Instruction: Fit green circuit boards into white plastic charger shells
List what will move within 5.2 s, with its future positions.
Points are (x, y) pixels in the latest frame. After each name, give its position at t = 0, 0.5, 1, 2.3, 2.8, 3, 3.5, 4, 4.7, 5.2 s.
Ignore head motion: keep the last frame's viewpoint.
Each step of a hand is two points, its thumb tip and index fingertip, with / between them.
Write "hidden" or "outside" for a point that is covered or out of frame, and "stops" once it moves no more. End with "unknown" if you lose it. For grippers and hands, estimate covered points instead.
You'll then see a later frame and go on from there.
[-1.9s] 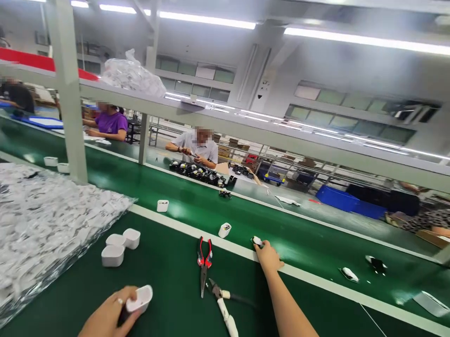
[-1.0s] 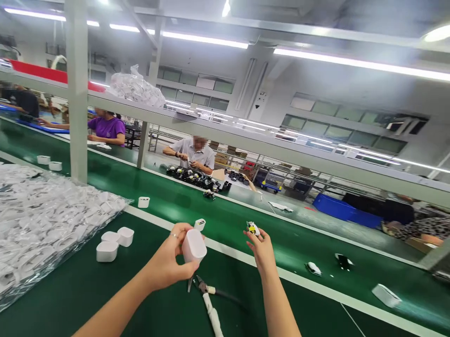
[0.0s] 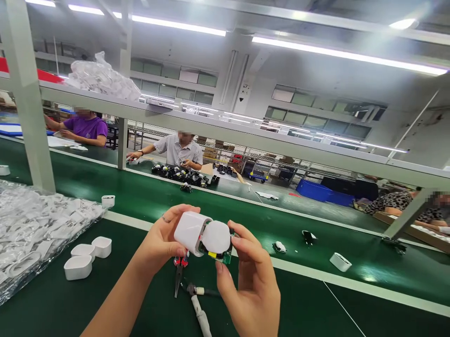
white plastic charger shell: (192, 232) (196, 236) (199, 237) (206, 237) (215, 233) (211, 236) (205, 238) (211, 224) (202, 224) (202, 224)
green circuit board with white pad: (217, 242) (216, 248) (216, 247) (211, 243) (213, 233) (208, 235) (198, 237) (211, 224) (202, 221) (202, 221)
white plastic charger shell: (78, 268) (78, 268) (78, 268) (78, 268) (78, 268) (78, 268) (78, 268) (78, 268) (89, 259) (158, 221)
green circuit board with white pad: (279, 247) (279, 247) (279, 247) (279, 247) hidden hidden hidden hidden (192, 217) (214, 229)
left hand: (185, 250)/(189, 209) (185, 254)/(191, 214) (190, 256)/(193, 215) (196, 248)/(202, 217) (200, 231)/(198, 212) (201, 235)/(192, 214) (191, 231)/(188, 214) (164, 214)/(163, 207) (96, 260)/(97, 263) (163, 228)/(169, 207)
right hand: (223, 260)/(228, 240) (222, 268)/(221, 250) (222, 270)/(220, 251) (202, 259)/(212, 233) (216, 248)/(230, 217) (215, 249)/(218, 220) (210, 251)/(211, 220) (208, 231)/(214, 207) (192, 214)/(194, 213) (218, 212)/(210, 219)

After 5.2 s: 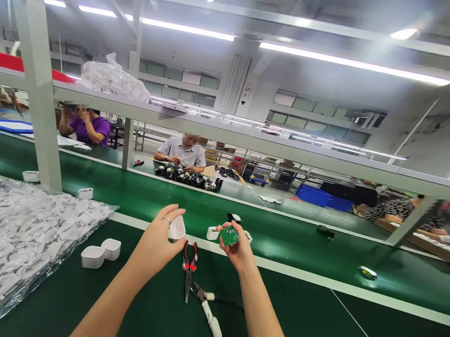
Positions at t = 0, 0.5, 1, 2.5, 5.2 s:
white plastic charger shell: (176, 227) (214, 229) (226, 245) (219, 238) (194, 231)
green circuit board with white pad: (229, 236) (249, 234) (243, 228) (234, 246) (169, 219)
white plastic charger shell: (93, 256) (93, 256) (93, 256) (93, 256) (173, 248)
green circuit board with white pad: (367, 272) (367, 272) (367, 272) (367, 272) (273, 235)
left hand: (181, 235)/(185, 213) (211, 241)/(212, 215) (238, 272)/(227, 228) (214, 245)/(224, 222) (202, 252)/(197, 226)
right hand: (231, 218)/(223, 225) (251, 237)/(243, 221) (256, 229)/(240, 225) (237, 262)/(238, 235) (279, 231)/(273, 230)

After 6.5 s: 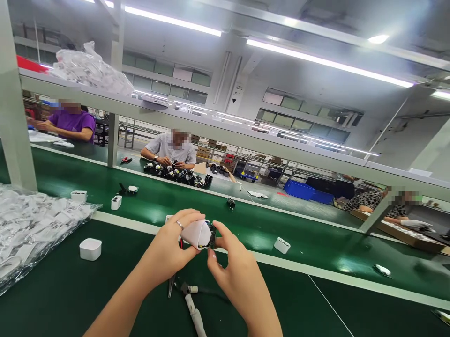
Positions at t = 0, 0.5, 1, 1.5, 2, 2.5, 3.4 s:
white plastic charger shell: (196, 233) (190, 241) (200, 236) (213, 230) (209, 235) (199, 238) (199, 223)
green circuit board with white pad: (210, 235) (207, 246) (213, 242) (212, 231) (201, 234) (190, 238) hidden
left hand: (193, 243)/(205, 219) (212, 245)/(204, 221) (202, 247)/(195, 227) (205, 238)/(212, 222) (195, 234)/(205, 239) (188, 224)/(176, 245) unknown
right hand: (214, 250)/(209, 221) (188, 273)/(204, 226) (199, 259)/(206, 230) (213, 242)/(214, 219) (215, 242)/(223, 213) (205, 248)/(213, 213) (195, 220)/(197, 216)

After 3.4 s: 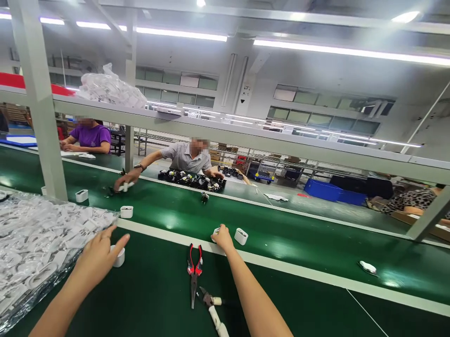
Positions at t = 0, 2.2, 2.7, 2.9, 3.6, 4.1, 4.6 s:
white plastic charger shell: (217, 232) (172, 231) stops
white plastic charger shell: (117, 256) hidden (225, 250) (224, 249) (226, 248) (230, 249) (238, 249)
green circuit board with white pad: (368, 268) (296, 247) (278, 256) (247, 260) (235, 252) (225, 246) (228, 243)
right hand: (212, 229)/(215, 225) (320, 242)/(301, 233) (276, 274)/(280, 240) (252, 279)/(252, 249) (233, 266)/(236, 237) (223, 264)/(234, 243) (233, 256)/(241, 231)

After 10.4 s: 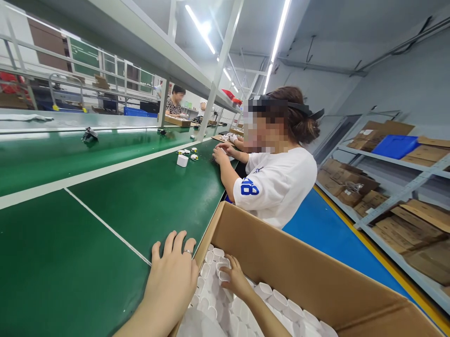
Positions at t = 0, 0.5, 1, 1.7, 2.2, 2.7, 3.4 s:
bunch of white charger shells: (222, 268) (218, 270) (218, 263) (92, 303) hidden hidden hidden
left hand: (189, 255)/(193, 242) (189, 254)/(194, 241) (189, 256)/(194, 241) (184, 311)/(180, 282) unknown
right hand: (221, 280)/(221, 270) (212, 280)/(215, 268) (215, 267)/(215, 256) unknown

